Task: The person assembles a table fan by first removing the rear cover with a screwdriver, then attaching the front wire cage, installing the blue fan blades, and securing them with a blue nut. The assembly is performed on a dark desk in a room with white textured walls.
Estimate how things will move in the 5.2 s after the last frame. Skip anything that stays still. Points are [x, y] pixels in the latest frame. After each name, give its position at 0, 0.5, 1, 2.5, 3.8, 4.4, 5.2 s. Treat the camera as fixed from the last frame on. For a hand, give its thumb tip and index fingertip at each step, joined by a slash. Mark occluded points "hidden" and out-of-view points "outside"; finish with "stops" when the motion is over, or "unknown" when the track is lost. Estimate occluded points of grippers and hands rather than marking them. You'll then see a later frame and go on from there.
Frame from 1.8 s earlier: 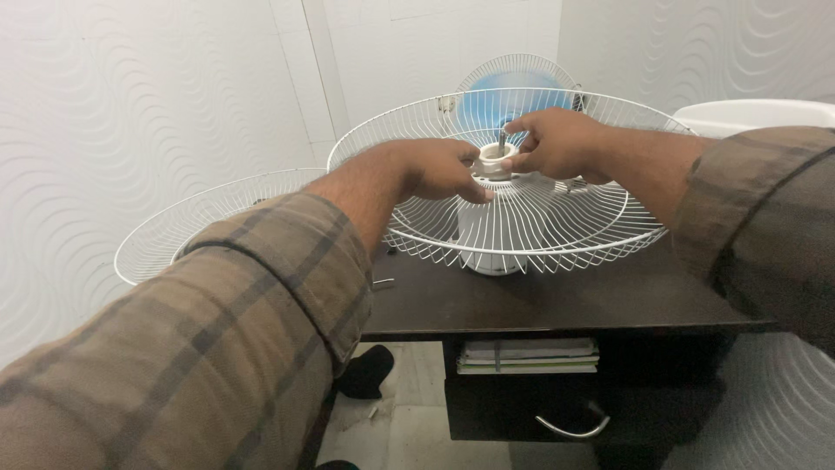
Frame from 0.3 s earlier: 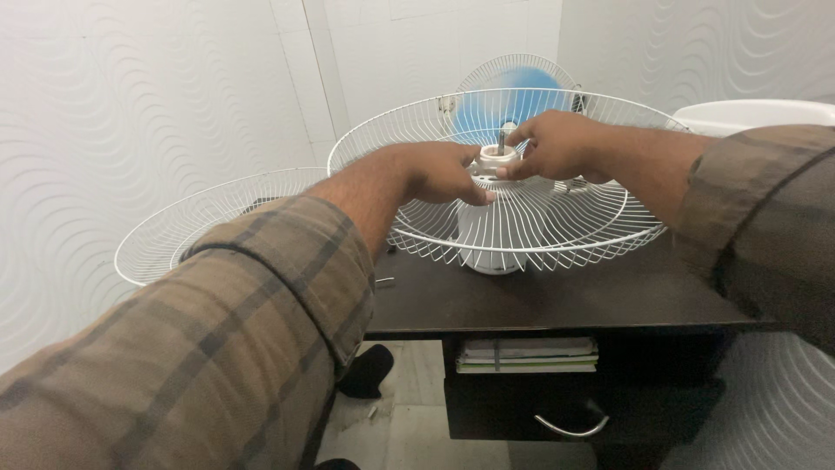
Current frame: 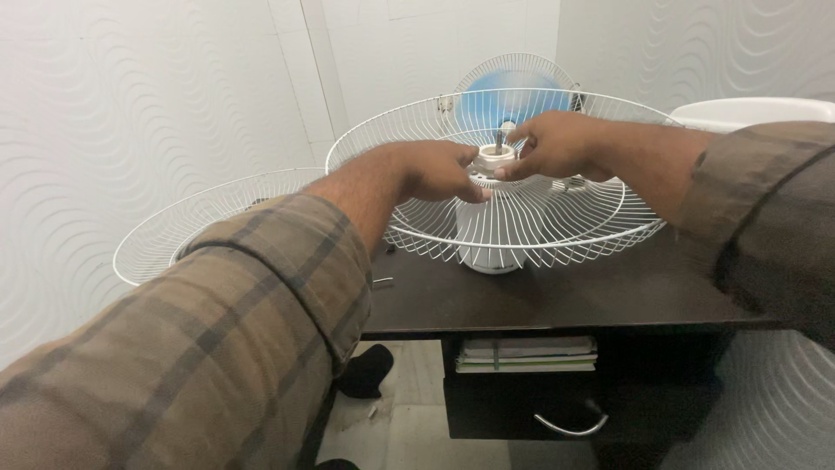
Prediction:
left hand: [490, 196]/[480, 162] [484, 203]/[484, 168] [482, 203]/[482, 174] [486, 206]/[481, 166] [501, 216]/[490, 163] stops
right hand: [501, 175]/[517, 137] [503, 177]/[523, 163] [501, 175]/[525, 165] [506, 187]/[514, 154] [505, 181]/[522, 150] [505, 183]/[523, 153] [505, 181]/[521, 162]

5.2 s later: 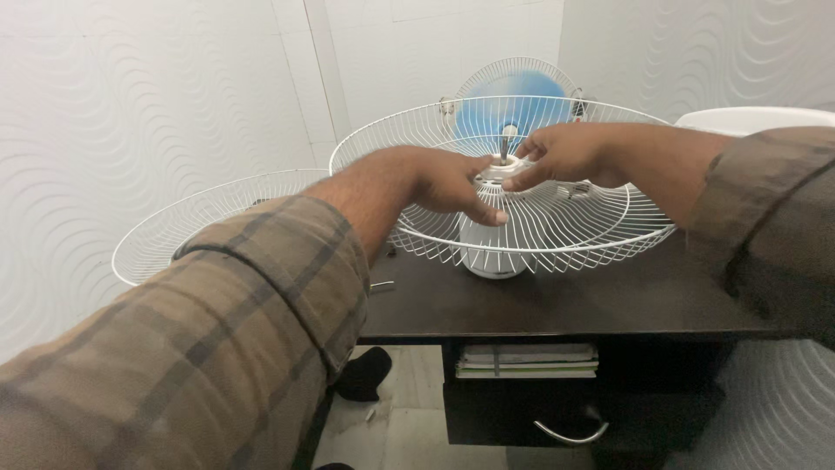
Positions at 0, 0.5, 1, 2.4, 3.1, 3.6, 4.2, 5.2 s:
white plastic locking ring nut: [505, 167] [502, 167] [503, 167] [489, 177] stops
blue three-blade fan propeller: hidden hidden hidden hidden [179, 271] [179, 271] [198, 261] [68, 84]
left hand: [506, 225]/[489, 158] [507, 219]/[480, 167] [507, 223]/[497, 165] [458, 167]/[447, 151] [291, 199]/[279, 194] [286, 246]/[253, 251] [264, 244]/[272, 245] [247, 149]/[234, 138]
right hand: [508, 184]/[523, 164] [507, 185]/[525, 163] [505, 194]/[516, 149] [465, 142]/[488, 113] [325, 189]/[345, 147] [296, 283]/[297, 240] [298, 296]/[294, 252] [289, 155]/[317, 150]

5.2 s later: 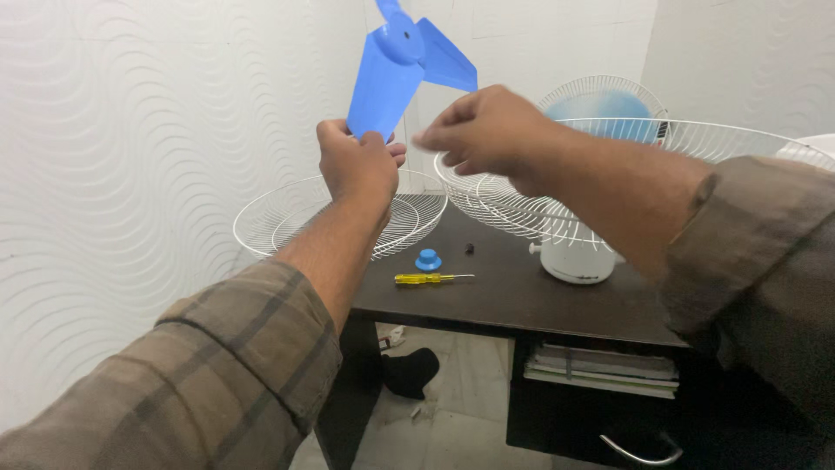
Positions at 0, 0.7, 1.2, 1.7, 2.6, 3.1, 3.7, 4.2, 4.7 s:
blue three-blade fan propeller: [404, 42] [628, 117] [636, 121] [624, 10] [620, 125] [617, 135] [611, 142] [601, 153] [610, 154]
left hand: [369, 135]/[358, 125] [525, 131]/[536, 117] [524, 124]/[532, 109] [458, 80]/[467, 86] [482, 122]/[492, 135] [491, 138]/[496, 152] [495, 162]/[494, 177] [505, 158]/[473, 154] [522, 193]/[506, 189]
right hand: [418, 140]/[433, 140] [759, 59]/[741, 95] [756, 88]/[719, 103] [720, 85]/[740, 106] [769, 106]/[761, 114] [749, 124]/[754, 133] [663, 183]/[604, 137] [657, 201]/[611, 148] [669, 210]/[623, 152]

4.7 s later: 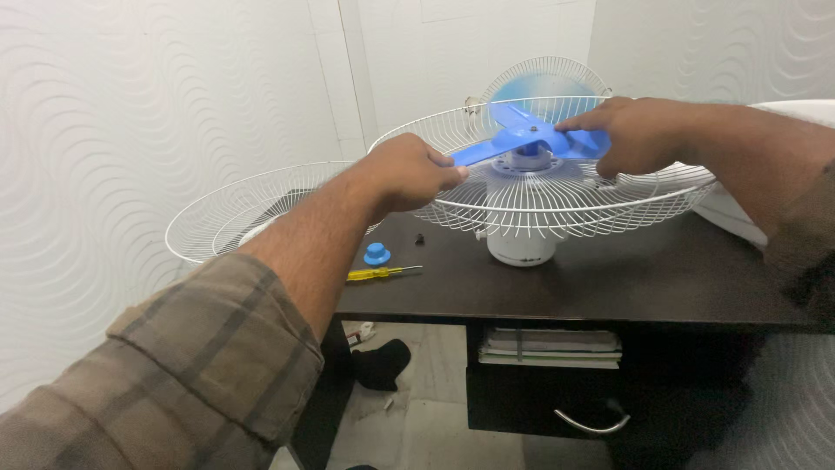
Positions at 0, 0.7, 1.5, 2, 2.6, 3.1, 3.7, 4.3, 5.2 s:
blue three-blade fan propeller: [532, 134] [533, 133] [533, 133] [533, 133] [533, 133] [533, 133] [533, 133] [533, 133] [542, 149]
blue cap nut: [376, 253] [376, 253] [376, 253] [376, 253] [376, 253] [377, 254] [333, 214] [330, 111] [562, 108]
left hand: [461, 179]/[449, 176] [379, 141]/[368, 170] [340, 196]/[346, 207] [332, 236]/[334, 246] [384, 280]/[380, 246] [405, 279]/[392, 256] [348, 208]/[337, 202] [355, 115]/[296, 94] [539, 192]/[514, 139]
right hand: [607, 183]/[562, 130] [576, 136]/[605, 108] [415, 156]/[435, 118] [350, 307]/[344, 275] [412, 306]/[409, 267] [417, 307]/[411, 268] [374, 313]/[354, 260] [389, 175]/[386, 124] [566, 92]/[559, 97]

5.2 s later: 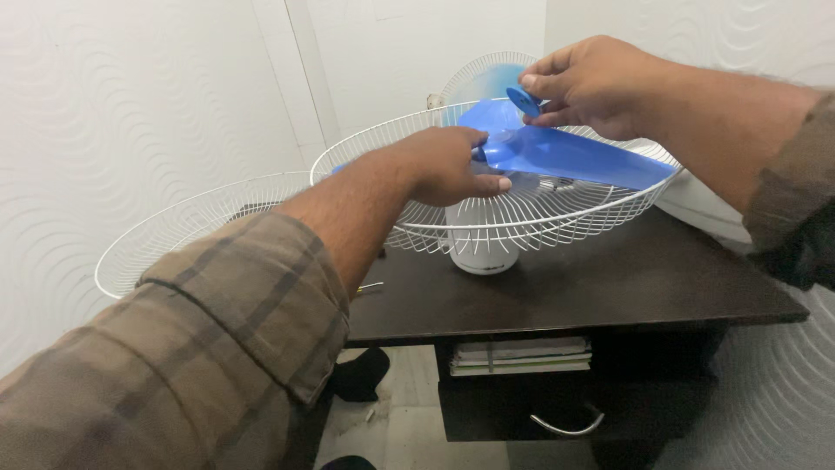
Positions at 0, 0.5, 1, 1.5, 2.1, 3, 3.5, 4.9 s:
blue cap nut: [524, 99] [501, 106] [506, 105] [497, 120] [495, 123] [497, 121] [499, 120] [491, 119]
left hand: [506, 189]/[478, 134] [510, 186]/[495, 141] [487, 189]/[476, 135] [481, 178]/[469, 119] [480, 178]/[463, 161] [482, 174]/[465, 158] [481, 173]/[461, 158] [460, 181]/[465, 126]
right hand: [528, 81]/[522, 86] [507, 98]/[497, 100] [512, 84]/[503, 98] [505, 120]/[495, 103] [507, 85]/[512, 120] [508, 120]/[493, 107] [511, 75]/[505, 107] [512, 162]/[500, 105]

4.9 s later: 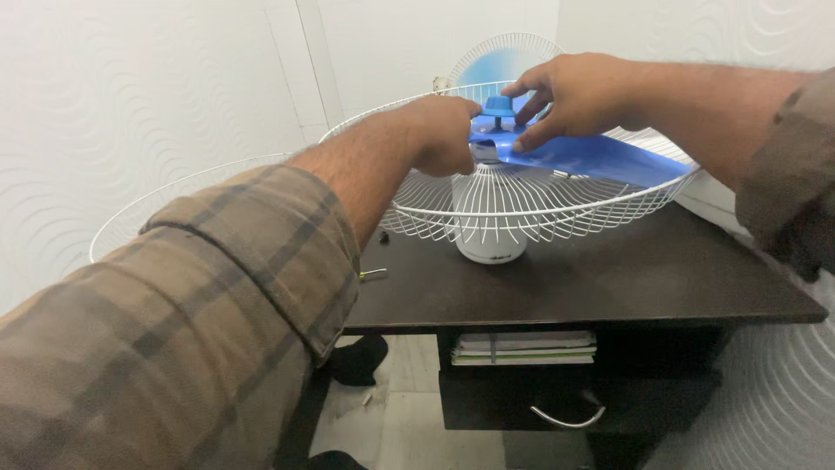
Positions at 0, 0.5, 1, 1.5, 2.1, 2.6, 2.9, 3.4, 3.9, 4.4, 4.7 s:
left hand: [464, 170]/[471, 113] [468, 179]/[470, 120] [478, 176]/[480, 98] [487, 173]/[493, 106] [483, 173]/[493, 107] [493, 168]/[502, 153] [495, 162]/[479, 121] [500, 152]/[503, 131] [517, 136]/[509, 144] [504, 123]/[487, 119] [516, 132]/[501, 147]
right hand: [520, 152]/[508, 92] [524, 152]/[505, 83] [529, 151]/[520, 109] [528, 153]/[519, 100] [529, 157]/[522, 109] [529, 157]/[537, 67] [525, 155]/[534, 75] [525, 156]/[528, 89] [523, 159]/[526, 98] [522, 157]/[527, 99] [522, 156]/[525, 107]

